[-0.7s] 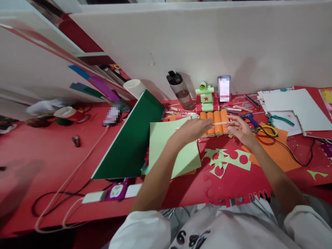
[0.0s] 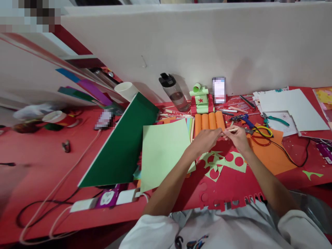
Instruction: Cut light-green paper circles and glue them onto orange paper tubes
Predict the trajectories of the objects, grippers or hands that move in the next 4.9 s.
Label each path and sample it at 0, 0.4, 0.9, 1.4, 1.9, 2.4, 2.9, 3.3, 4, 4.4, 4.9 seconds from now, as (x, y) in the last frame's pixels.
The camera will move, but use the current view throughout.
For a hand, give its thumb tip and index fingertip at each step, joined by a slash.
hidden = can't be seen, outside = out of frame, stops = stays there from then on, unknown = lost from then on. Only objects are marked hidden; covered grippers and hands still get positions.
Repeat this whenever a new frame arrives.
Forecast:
thin wooden stick: (227, 131) (224, 132) (223, 130) (233, 121) (228, 124) (222, 147) (221, 119) stops
left hand: (215, 136)/(218, 138) (212, 138)/(215, 137) (206, 136)/(206, 137) (170, 114)/(175, 110) (212, 126)/(213, 126) (210, 147)/(211, 150) (202, 120)/(206, 122) (200, 119)/(204, 120) (201, 119)/(204, 121) stops
right hand: (223, 130)/(226, 131) (224, 132)/(223, 131) (231, 128)/(232, 129) (250, 120)/(252, 121) (245, 121)/(246, 123) (231, 146)/(229, 149) (229, 117)/(227, 121) (227, 116)/(226, 119) stops

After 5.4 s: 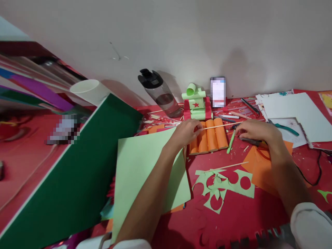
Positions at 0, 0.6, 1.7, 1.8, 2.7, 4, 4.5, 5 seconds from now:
light-green pen: (231, 142) (231, 148) (222, 142) (222, 140) (237, 118) (234, 120) (234, 120) (234, 124)
right hand: (241, 136)/(236, 138) (236, 147)/(233, 146) (222, 145)/(222, 147) (221, 145)/(222, 148) (227, 121)/(227, 122) (226, 123)/(226, 124) (226, 123)/(226, 125) (228, 123)/(223, 123)

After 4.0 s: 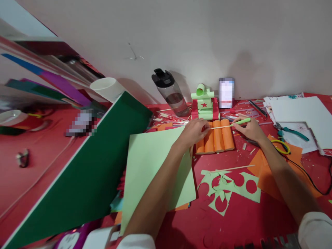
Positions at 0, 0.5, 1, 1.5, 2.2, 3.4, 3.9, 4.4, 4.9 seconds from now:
thin wooden stick: (230, 126) (230, 126) (231, 126) (224, 138) (219, 132) (223, 123) (218, 121) (221, 123) (222, 122)
light-green pen: (241, 122) (242, 122) (241, 126) (246, 133) (249, 145) (244, 122) (258, 122) (249, 125) (250, 127)
left hand: (208, 128)/(208, 130) (208, 128)/(208, 129) (208, 128)/(208, 130) (223, 139)/(220, 140) (223, 140)/(224, 125) (231, 129)/(229, 125) (227, 126)/(224, 122) (232, 129)/(226, 125) (231, 129)/(227, 118)
right hand: (233, 124)/(233, 126) (234, 124)/(233, 126) (235, 125)/(230, 125) (234, 131)/(230, 132) (247, 148)/(242, 151) (227, 132)/(233, 128) (249, 118)/(241, 122) (240, 123)/(235, 126) (237, 125)/(231, 129)

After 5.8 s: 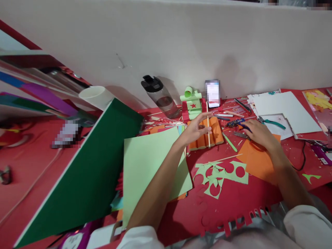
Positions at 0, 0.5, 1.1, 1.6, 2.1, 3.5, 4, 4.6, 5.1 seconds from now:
teal-handled cutting pliers: (271, 122) (271, 122) (271, 122) (271, 122) (264, 122) (214, 122) (215, 125) stops
left hand: (212, 127)/(213, 115) (213, 127)/(213, 115) (210, 126)/(211, 114) (209, 126)/(209, 113) (210, 127)/(211, 114) (210, 124)/(211, 106) (215, 130)/(219, 112) stops
right hand: (244, 129)/(240, 125) (251, 138)/(247, 134) (239, 116)/(237, 115) (254, 111)/(252, 108) (258, 126)/(267, 118) (218, 128)/(212, 125) (220, 131)/(214, 128) stops

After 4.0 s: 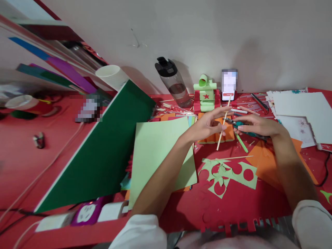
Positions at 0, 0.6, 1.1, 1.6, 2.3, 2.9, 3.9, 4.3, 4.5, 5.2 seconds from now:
thin wooden stick: (224, 123) (224, 123) (224, 123) (224, 124) (215, 122) (214, 124) (216, 122) (216, 122) (217, 123) (220, 127)
teal-handled cutting pliers: (239, 125) (235, 126) (236, 125) (236, 125) (225, 128) (207, 147) (208, 150) (215, 145) (219, 143) hidden
left hand: (230, 128)/(236, 107) (230, 128)/(235, 110) (229, 127)/(236, 108) (230, 126)/(235, 109) (220, 128)/(230, 109) (219, 130)/(231, 115) (216, 125)/(229, 110) (217, 125)/(229, 111) (216, 125)/(230, 112) (218, 129)/(233, 122)
right hand: (235, 129)/(227, 124) (236, 130)/(228, 123) (236, 131)/(228, 123) (236, 131)/(227, 123) (223, 130)/(222, 123) (220, 130)/(226, 127) (226, 125)/(221, 117) (223, 127)/(224, 118) (224, 127)/(227, 121) (241, 114)/(241, 115)

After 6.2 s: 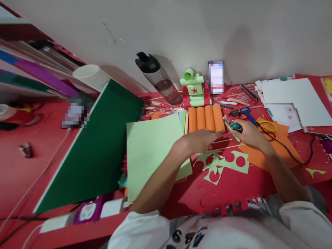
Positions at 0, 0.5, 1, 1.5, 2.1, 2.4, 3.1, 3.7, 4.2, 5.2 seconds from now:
thin wooden stick: (222, 140) (230, 142) (237, 143) (243, 144) (217, 97) (216, 101) (214, 113) (220, 104) (220, 104) (217, 105)
thin wooden stick: (228, 147) (233, 146) (233, 149) (241, 144) (220, 94) (218, 98) (218, 105) (225, 96) (224, 97) (223, 92)
teal-handled cutting pliers: (235, 126) (248, 118) (255, 111) (245, 105) (229, 96) (226, 98) (228, 98) (235, 94) (233, 95) (231, 95)
left hand: (208, 144)/(221, 138) (220, 147)/(224, 148) (221, 150)/(225, 147) (228, 147)/(230, 144) (214, 101)/(214, 111) (215, 104)/(217, 114) (219, 110)/(221, 116) (217, 114)/(219, 117) (217, 116)/(219, 115) (220, 114)/(217, 118)
right hand: (231, 130)/(233, 131) (241, 120)/(244, 118) (248, 113)/(248, 112) unknown

